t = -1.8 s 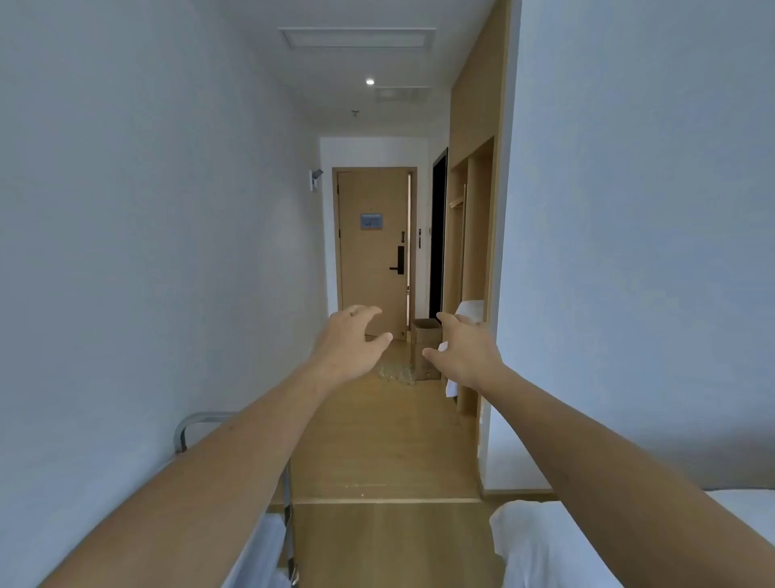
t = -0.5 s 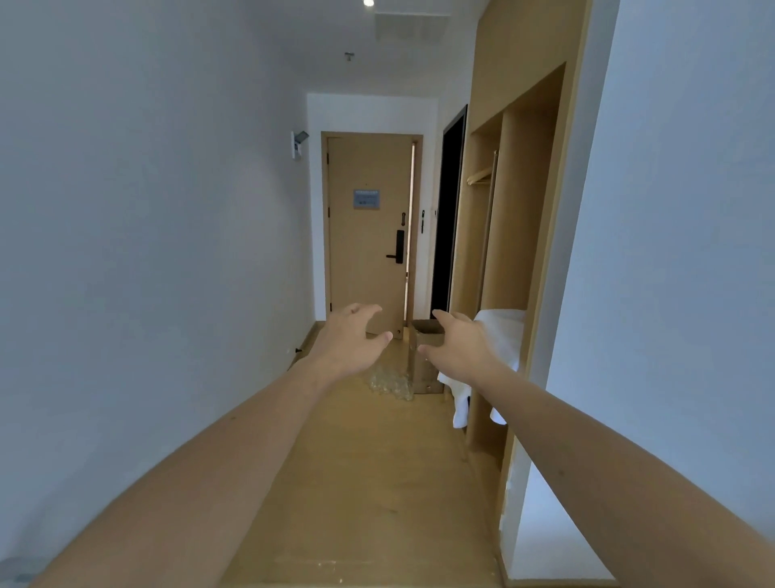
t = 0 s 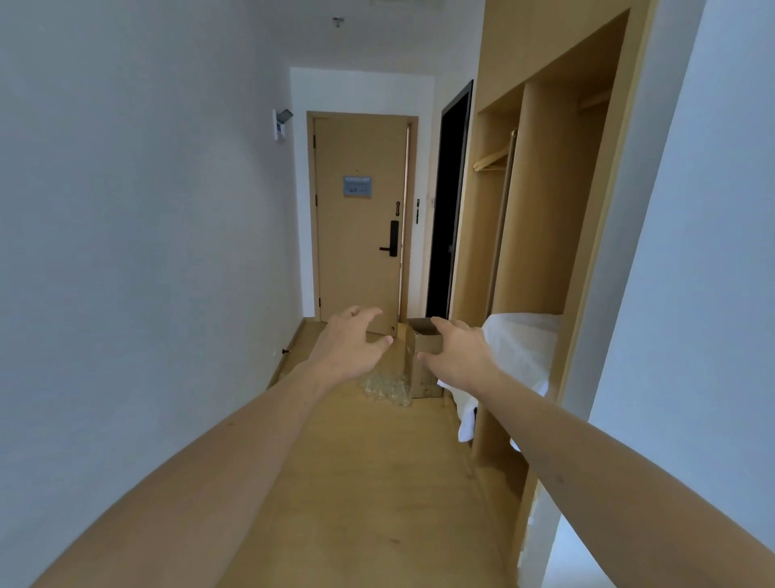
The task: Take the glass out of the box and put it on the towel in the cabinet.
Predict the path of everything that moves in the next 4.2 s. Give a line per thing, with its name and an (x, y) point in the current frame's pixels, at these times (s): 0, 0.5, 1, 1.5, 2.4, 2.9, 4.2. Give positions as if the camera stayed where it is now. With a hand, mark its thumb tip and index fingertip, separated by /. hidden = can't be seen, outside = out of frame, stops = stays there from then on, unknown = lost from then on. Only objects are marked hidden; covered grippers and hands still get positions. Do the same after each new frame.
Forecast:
left hand: (389, 335)/(380, 308) (418, 288)/(408, 270) (398, 274)/(393, 262) (371, 254)/(369, 244) (390, 236)/(387, 230) (398, 240)/(397, 234) (459, 274)/(465, 271)
right hand: (420, 350)/(434, 315) (437, 292)/(446, 274) (414, 281)/(421, 267) (385, 260)/(394, 250) (398, 243)/(404, 233) (405, 245)/(412, 236) (462, 280)/(474, 280)

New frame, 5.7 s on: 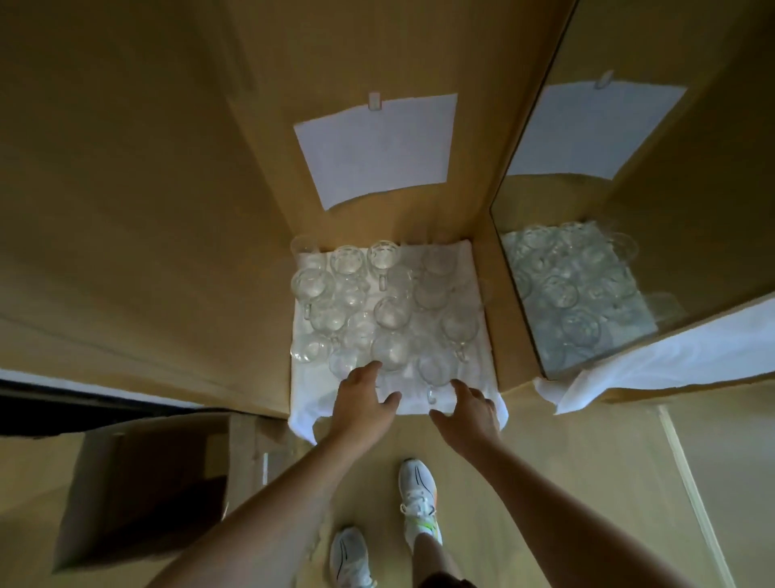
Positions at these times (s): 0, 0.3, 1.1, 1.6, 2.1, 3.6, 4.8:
dimpled glass mug: (391, 349) (391, 349) (391, 349) (389, 349) (384, 372) hidden hidden
dimpled glass mug: (436, 365) (436, 365) (436, 365) (436, 365) (438, 373) outside hidden
left hand: (397, 389)/(376, 359) (402, 386)/(383, 362) (391, 384)/(371, 375) (389, 375)/(388, 381) (383, 398)/(381, 414) unknown
right hand: (431, 409)/(454, 380) (434, 406)/(457, 384) (417, 392)/(419, 397) (417, 387)/(417, 396) (424, 400)/(432, 412) unknown

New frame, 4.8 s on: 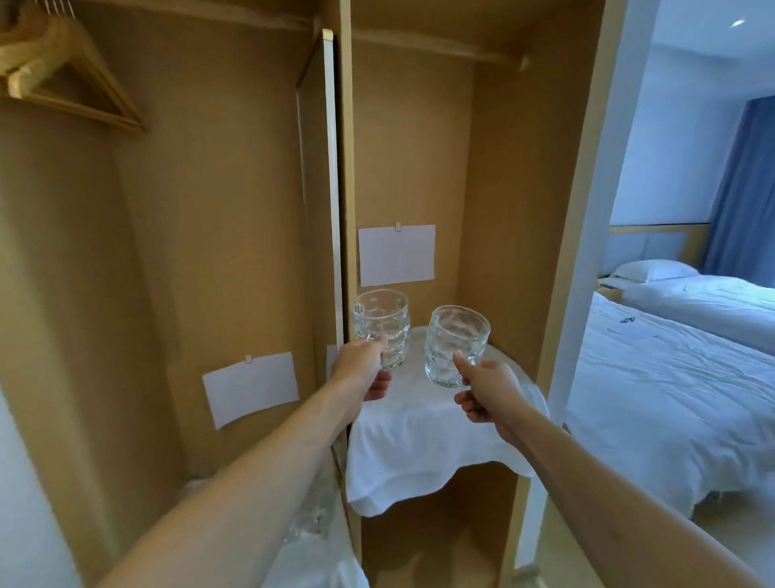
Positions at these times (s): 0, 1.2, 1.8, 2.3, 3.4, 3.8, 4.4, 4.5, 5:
dimpled glass mug: (381, 327) (395, 320) (381, 332) (381, 338) (372, 335) (361, 340) stops
dimpled glass mug: (454, 346) (434, 326) (414, 334) (407, 335) (408, 339) (408, 336) (405, 341) (405, 338) (384, 333)
left hand: (383, 332)/(384, 352) (399, 321)/(402, 330) (389, 334)/(394, 342) (390, 342)/(396, 351) (387, 336)/(368, 330) (363, 342)/(355, 326) (364, 339)/(364, 329) (366, 337)/(364, 328) (366, 333)/(360, 320)
right hand: (454, 350)/(459, 378) (433, 324)/(435, 340) (415, 334)/(419, 345) (409, 338)/(415, 352) (411, 344)/(408, 337) (410, 333)/(410, 330) (409, 342)/(409, 333) (408, 337)/(409, 330) (392, 328)/(374, 317)

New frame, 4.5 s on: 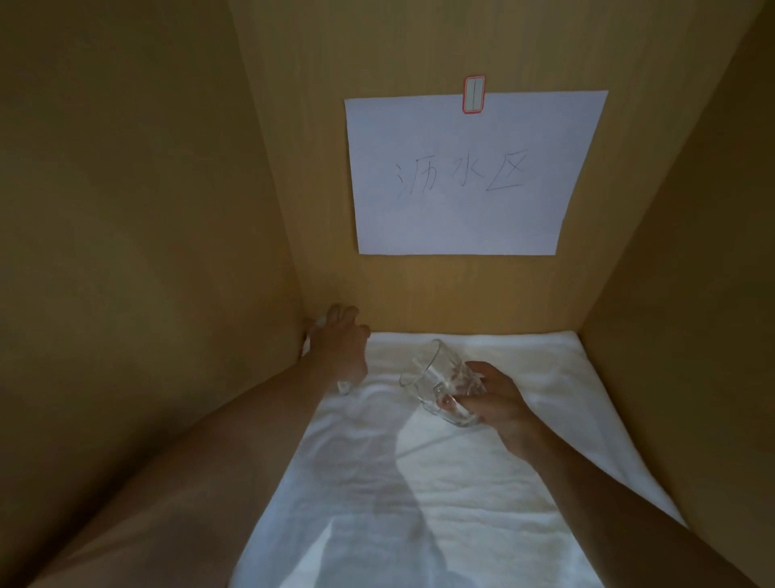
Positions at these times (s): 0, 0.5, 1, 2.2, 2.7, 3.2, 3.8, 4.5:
dimpled glass mug: (442, 382) (403, 353) (391, 357) stops
left hand: (355, 366)/(366, 334) (353, 360)/(359, 318) (348, 363)/(349, 311) (377, 347)/(357, 302) (427, 481)/(389, 405) outside unknown
right hand: (439, 406)/(454, 370) (416, 358)/(385, 321) (390, 366)/(384, 302) (395, 379)/(421, 306) (460, 528)/(487, 408) outside/(474, 585) outside outside

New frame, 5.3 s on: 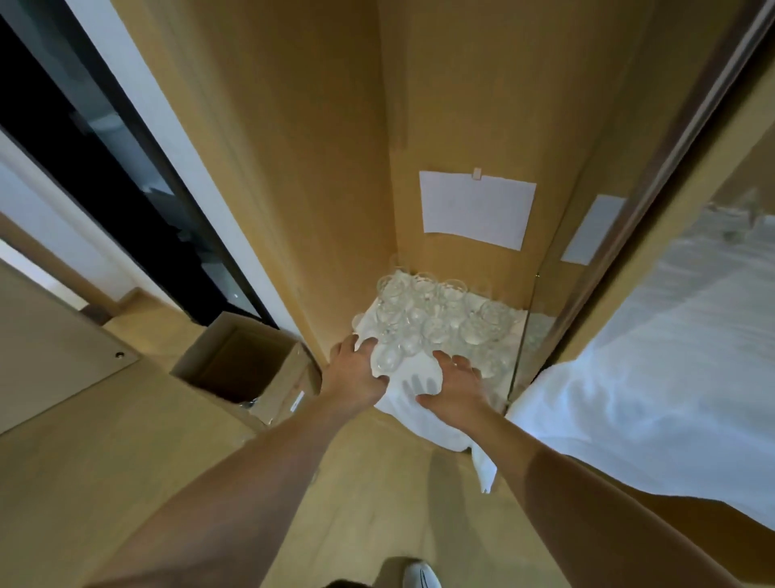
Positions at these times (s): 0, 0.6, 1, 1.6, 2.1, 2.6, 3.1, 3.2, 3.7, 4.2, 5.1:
tall clear drinking glass: (367, 325) (367, 325) (367, 325) (367, 325) (366, 327) (359, 321) (352, 279) (349, 263) (259, 180) (77, 128) (395, 379)
tall clear drinking glass: (389, 355) (389, 355) (389, 355) (389, 355) (387, 355) (389, 347) (396, 298) (398, 283) (374, 187) (248, 156) outside
left hand: (386, 376)/(372, 337) (360, 353)/(349, 331) (358, 344)/(346, 329) (361, 333)/(356, 318) (367, 337)/(366, 318) (362, 332)/(357, 315) (362, 292)/(345, 268) (360, 277)/(340, 252) (286, 156)/(230, 125) outside unknown
right hand: (416, 395)/(436, 349) (377, 370)/(400, 346) (372, 354)/(398, 340) (367, 356)/(394, 346) (369, 353)/(393, 343) (369, 348)/(389, 337) (369, 304)/(395, 291) (369, 289)/(399, 275) (327, 182)/(390, 161) (103, 68)/(267, 61) unknown

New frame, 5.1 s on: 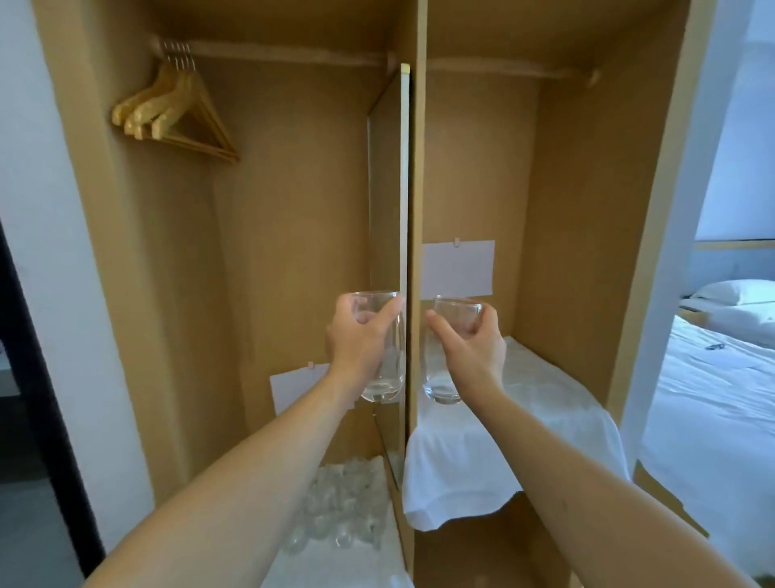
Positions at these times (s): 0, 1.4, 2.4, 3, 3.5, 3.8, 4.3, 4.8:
tall clear drinking glass: (379, 347) (512, 345) (462, 354) (454, 349) stops
tall clear drinking glass: (452, 349) (561, 346) (494, 351) (479, 345) (474, 354) (473, 331) (457, 333) (456, 336)
left hand: (401, 295)/(379, 300) (526, 308)/(500, 317) (472, 328)/(449, 336) (464, 337)/(440, 338) (470, 350)/(444, 348) stops
right hand: (430, 310)/(458, 317) (547, 319)/(559, 323) (481, 334)/(494, 332) (466, 341)/(479, 333) (468, 370)/(477, 356) (470, 341)/(480, 327) (465, 343)/(454, 318) (457, 343)/(456, 316)

